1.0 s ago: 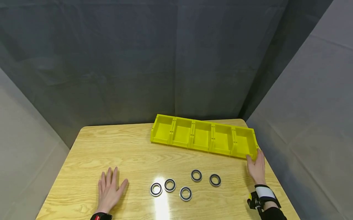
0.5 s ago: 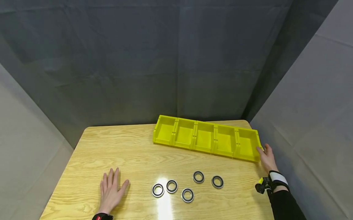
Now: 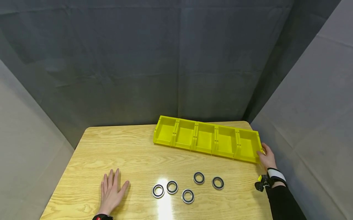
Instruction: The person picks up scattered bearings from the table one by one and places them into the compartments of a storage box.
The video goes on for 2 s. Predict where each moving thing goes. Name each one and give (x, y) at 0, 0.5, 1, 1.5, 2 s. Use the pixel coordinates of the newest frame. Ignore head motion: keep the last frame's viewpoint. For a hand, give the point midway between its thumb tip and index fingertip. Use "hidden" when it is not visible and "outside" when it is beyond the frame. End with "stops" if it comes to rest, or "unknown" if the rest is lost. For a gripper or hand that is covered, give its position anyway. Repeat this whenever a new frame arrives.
yellow five-compartment storage box: (206, 139) (205, 139) (202, 139) (198, 139) (195, 140)
left hand: (125, 174) (125, 174) (127, 173) (130, 166) (137, 154)
right hand: (261, 146) (259, 149) (257, 149) (252, 147) (250, 147)

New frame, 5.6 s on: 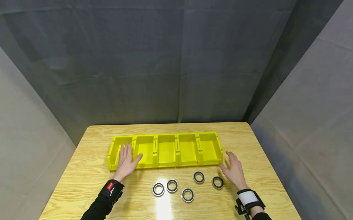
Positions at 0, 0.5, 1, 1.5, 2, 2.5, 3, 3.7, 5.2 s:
steel bearing with black seal: (218, 183) (218, 183) (218, 183) (218, 183) (218, 183) (217, 183) (217, 180) (215, 167) (208, 149)
left hand: (138, 148) (144, 148) (145, 150) stops
right hand: (224, 156) (218, 171) (211, 181) (211, 183) (212, 183) (212, 183) (212, 179) (210, 165) (205, 148)

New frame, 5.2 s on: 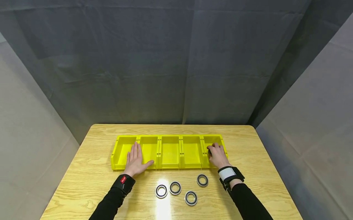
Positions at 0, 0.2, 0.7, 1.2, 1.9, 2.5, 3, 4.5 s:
right hand: (209, 151) (209, 151) (210, 152) (209, 154) (210, 153) (212, 156) (211, 166) (198, 182)

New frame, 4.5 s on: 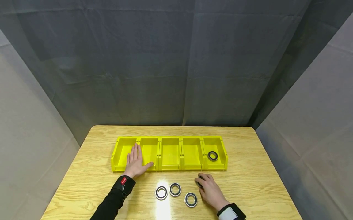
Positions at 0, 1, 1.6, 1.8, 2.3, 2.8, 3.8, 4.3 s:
steel bearing with black seal: (202, 182) (202, 182) (201, 179) (200, 176) (197, 166) (193, 158) (189, 156) (190, 156)
right hand: (198, 184) (199, 183) (197, 178) (197, 175) (193, 165) (190, 157) (188, 156) (191, 151)

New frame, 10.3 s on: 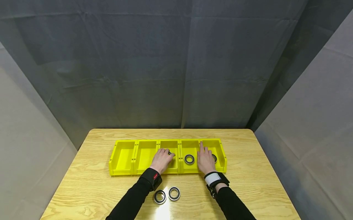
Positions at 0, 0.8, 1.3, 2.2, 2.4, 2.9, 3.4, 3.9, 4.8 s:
left hand: (174, 157) (172, 159) (172, 159) (175, 158) (175, 161) (181, 175) (182, 188) (182, 194) (178, 194)

